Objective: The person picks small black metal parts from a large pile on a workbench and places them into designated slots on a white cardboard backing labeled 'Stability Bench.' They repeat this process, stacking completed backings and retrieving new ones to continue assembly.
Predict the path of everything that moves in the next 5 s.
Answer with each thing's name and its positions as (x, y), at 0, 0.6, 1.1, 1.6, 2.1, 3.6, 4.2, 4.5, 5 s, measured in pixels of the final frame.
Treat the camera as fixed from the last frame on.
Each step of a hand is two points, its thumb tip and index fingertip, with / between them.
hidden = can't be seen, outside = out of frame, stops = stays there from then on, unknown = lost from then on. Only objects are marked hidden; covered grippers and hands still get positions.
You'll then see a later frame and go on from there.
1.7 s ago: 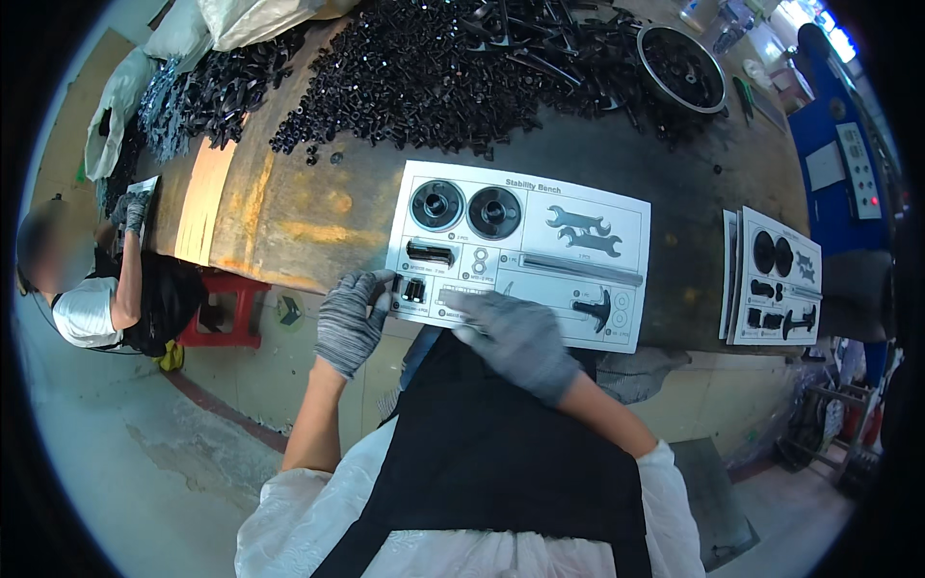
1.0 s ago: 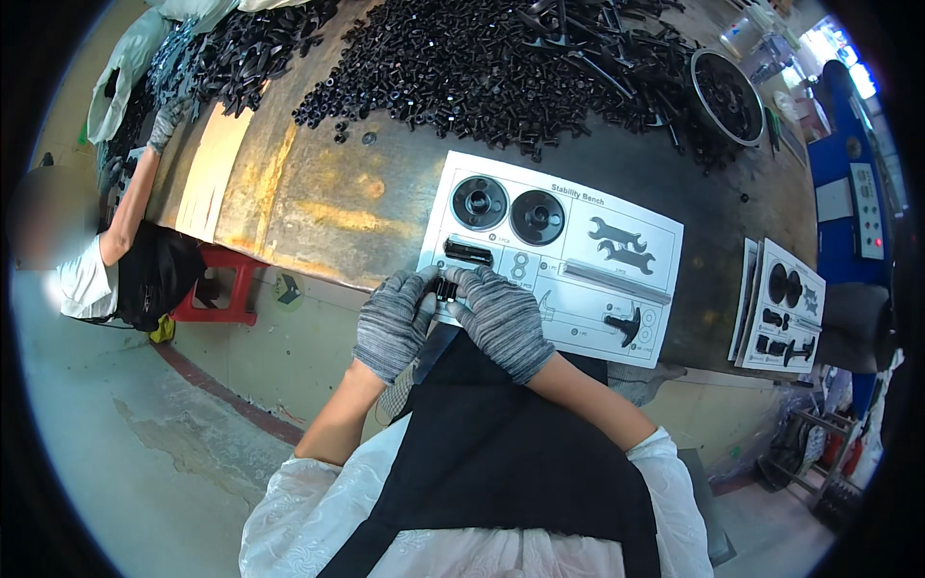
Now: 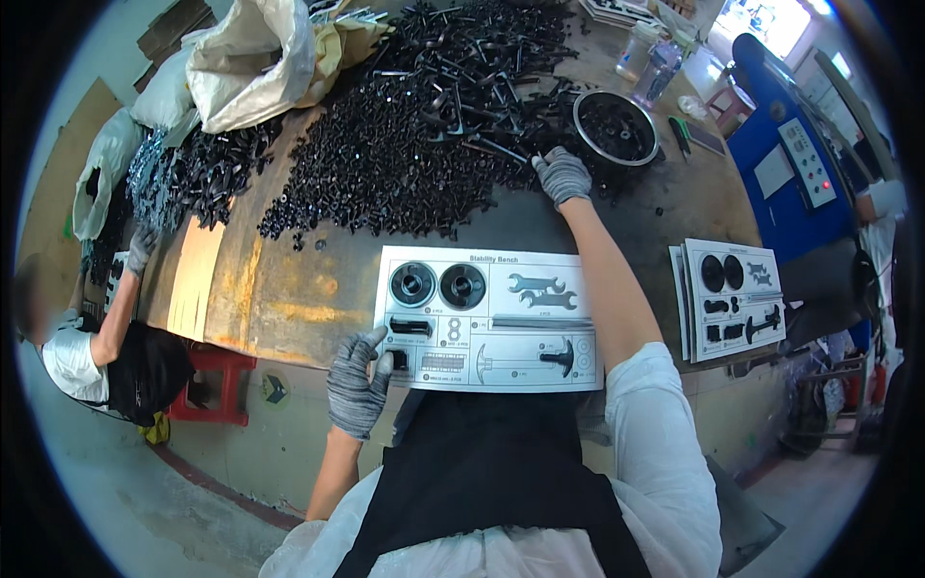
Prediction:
black T-shaped handle bolt: hidden (550, 178) (539, 178) (515, 355) (526, 364) (513, 361) stops
left hand: (389, 360)/(383, 333) (395, 360)/(397, 337) (409, 358)/(415, 337) (492, 365)/(496, 339) (511, 373)/(517, 355) (348, 290)/(352, 289) stops
right hand: (537, 161)/(552, 159) (571, 174)/(569, 186) (544, 201)/(544, 214) (542, 358)/(541, 340) (562, 361)/(562, 349) (622, 139)/(632, 137) (588, 352)/(595, 344) (596, 357)/(601, 349) (628, 230)/(630, 213)

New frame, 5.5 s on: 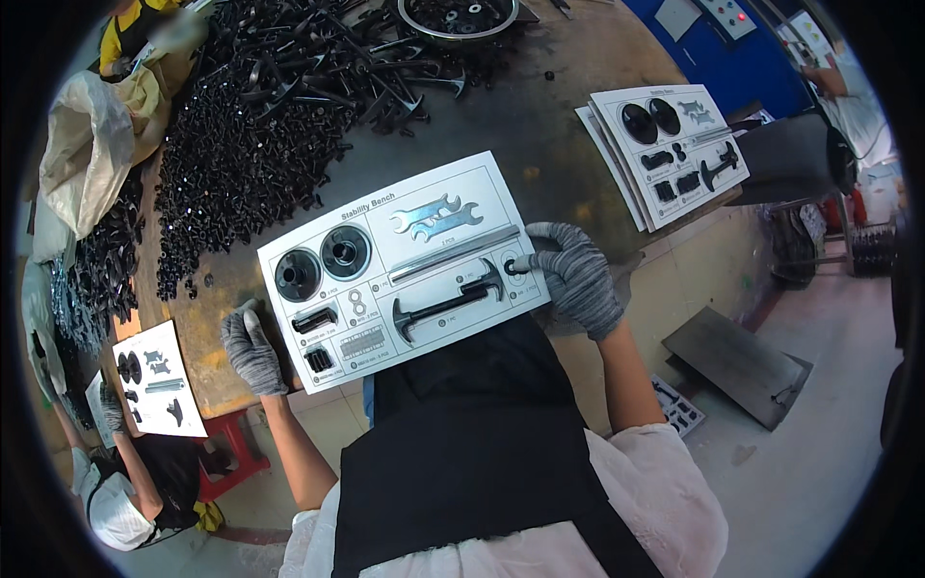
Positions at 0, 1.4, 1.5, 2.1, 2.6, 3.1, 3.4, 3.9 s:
left hand: (249, 311)/(253, 305) (250, 311)/(254, 305) (251, 311)/(254, 305) (280, 317)/(273, 305) (199, 284)/(185, 282) (197, 285)/(192, 284) (233, 306)/(222, 302) (253, 311)/(236, 301)
right hand: (536, 265)/(522, 257) (519, 278)/(519, 256) (518, 279)/(519, 256) (537, 237)/(526, 209) (543, 207)/(534, 194) stops

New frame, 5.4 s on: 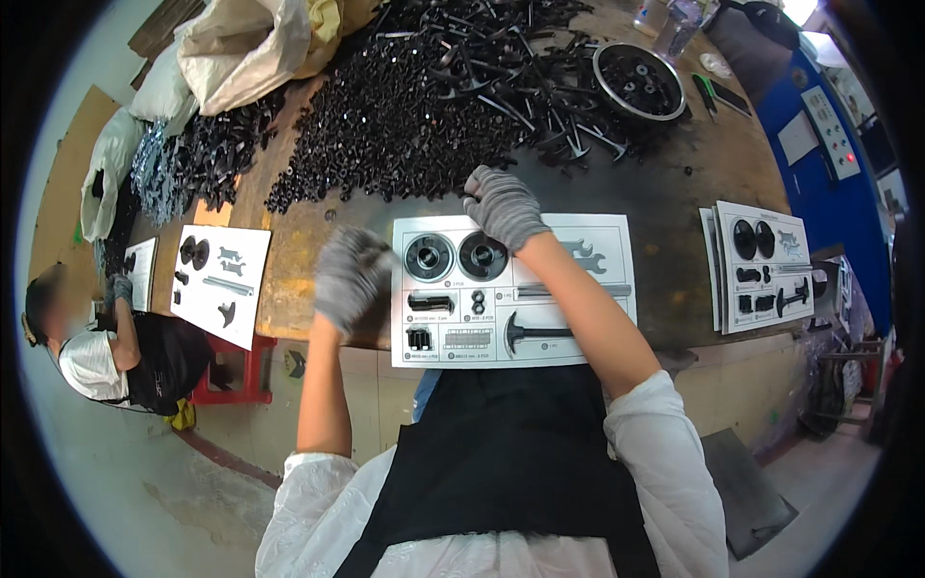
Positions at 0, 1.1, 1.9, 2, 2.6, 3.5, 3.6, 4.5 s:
left hand: (398, 262)/(380, 247) (449, 345)/(435, 320) (471, 353)/(471, 333) (472, 351)/(471, 333) (465, 357)/(460, 343) (428, 232)/(405, 228) (429, 202)/(404, 202) (471, 359)/(469, 326)
right hand: (465, 207)/(475, 191) (461, 322)/(446, 303) (464, 231)/(464, 222) (465, 240)/(465, 229) (477, 339)/(470, 324) (471, 217)/(478, 203) (468, 192)/(478, 177) (486, 341)/(484, 322)

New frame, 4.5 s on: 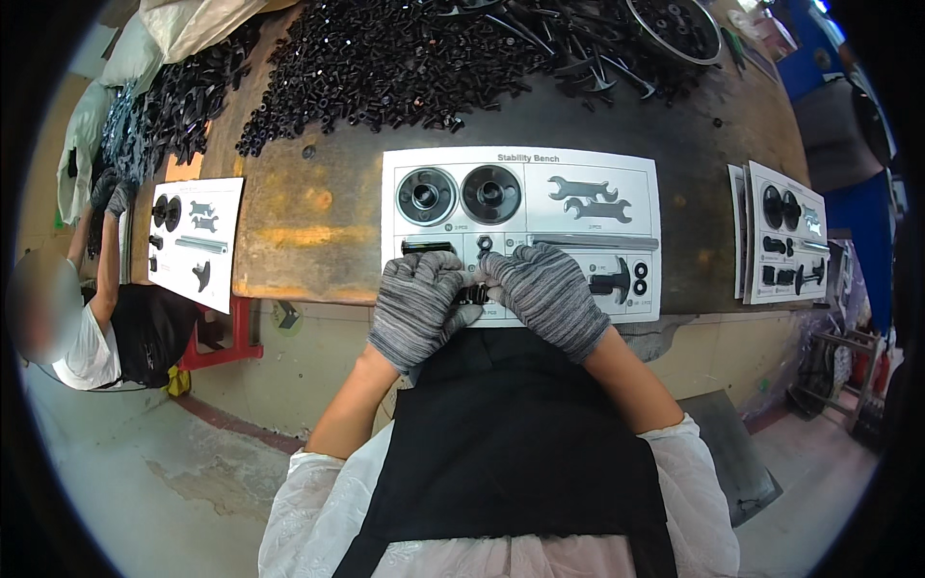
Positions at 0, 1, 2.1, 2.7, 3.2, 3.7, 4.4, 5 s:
white Stability Bench card: (520, 234) (520, 234) (520, 234) (520, 234) (520, 234) (520, 234) (574, 236) (641, 271)
short black bolt: hidden (467, 124) (517, 217) (523, 222) (491, 288) (673, 277) stops
left hand: (475, 315)/(473, 277) (456, 121)/(444, 108) (444, 166)/(443, 155) (453, 166)/(452, 154) (491, 311)/(487, 281) (435, 284)/(416, 264) (476, 329)/(472, 323) (642, 196)/(657, 159)
right hand: (492, 294)/(491, 272) (466, 132)/(476, 126) (536, 230)/(542, 216) (546, 237)/(551, 223) (510, 285)/(512, 269) (491, 308)/(500, 294) (532, 354)/(517, 335) (686, 369)/(673, 358)

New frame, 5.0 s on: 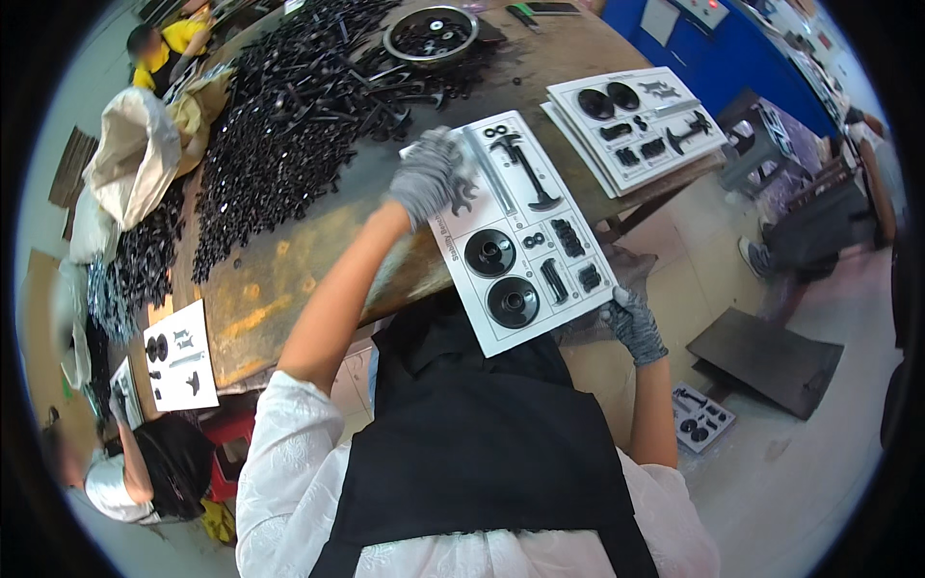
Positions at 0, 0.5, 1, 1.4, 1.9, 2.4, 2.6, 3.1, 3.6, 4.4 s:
white Stability Bench card: (513, 234) (520, 243) (557, 181) (650, 110) (621, 126) (640, 111) stops
white Stability Bench card: (176, 358) (176, 358) (176, 358) (176, 358) (176, 358) (176, 358) (181, 368) (194, 363) (256, 345) (418, 254)
left hand: (462, 175)/(460, 142) (431, 147)/(423, 150) (414, 127)/(421, 125) (550, 118)/(545, 113) (579, 151)/(571, 142) (268, 261)/(259, 246) (180, 388)/(177, 403) (211, 403)/(205, 397) (291, 387)/(278, 386) (399, 363)/(401, 355)
right hand: (616, 291)/(601, 291) (583, 321)/(601, 285) (692, 253)/(675, 223) (708, 116)/(699, 105) (686, 116)/(673, 99) (702, 93)/(697, 79) (610, 115)/(596, 105) (288, 297)/(275, 301) (342, 377)/(349, 381) (548, 242)/(547, 256)

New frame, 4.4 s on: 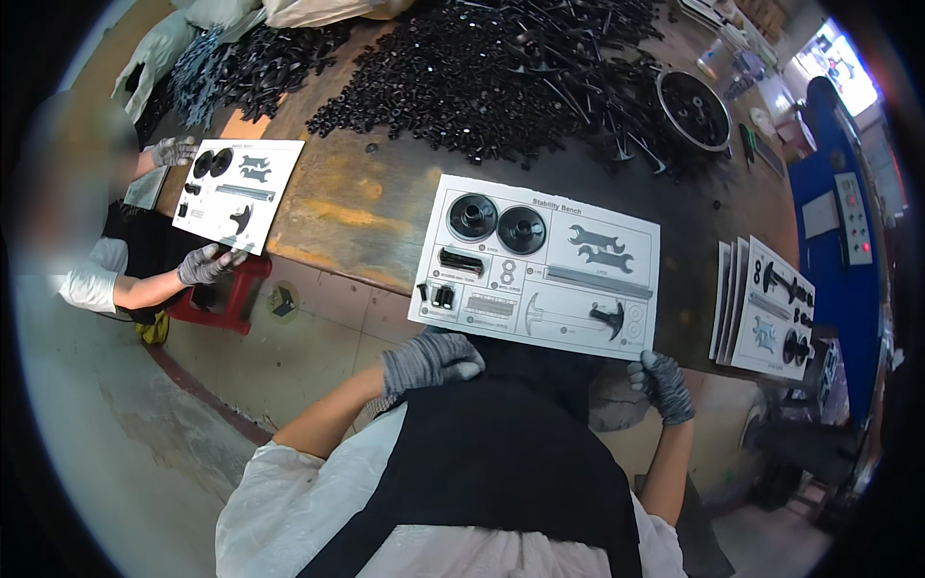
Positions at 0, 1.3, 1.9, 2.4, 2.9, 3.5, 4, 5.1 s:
white Stability Bench card: (538, 269) (547, 272) (555, 274) (570, 266) stops
black T-shaped handle bolt: hidden hidden (634, 194) (591, 296) (580, 331) (574, 326) (562, 324) (562, 324)
left hand: (470, 363)/(474, 354) (431, 284)/(435, 275) (464, 293)/(470, 279) (552, 306)/(554, 306) (564, 341)/(573, 322) (559, 336)/(569, 310) (428, 227)/(431, 209) (386, 229)/(389, 223)
right hand: (645, 351)/(633, 358) (610, 149)/(632, 133) (636, 224)/(620, 212) (595, 310)/(590, 288) (636, 299)/(633, 286) (613, 322)/(617, 313) (691, 128)/(690, 121) (649, 340)/(651, 341)

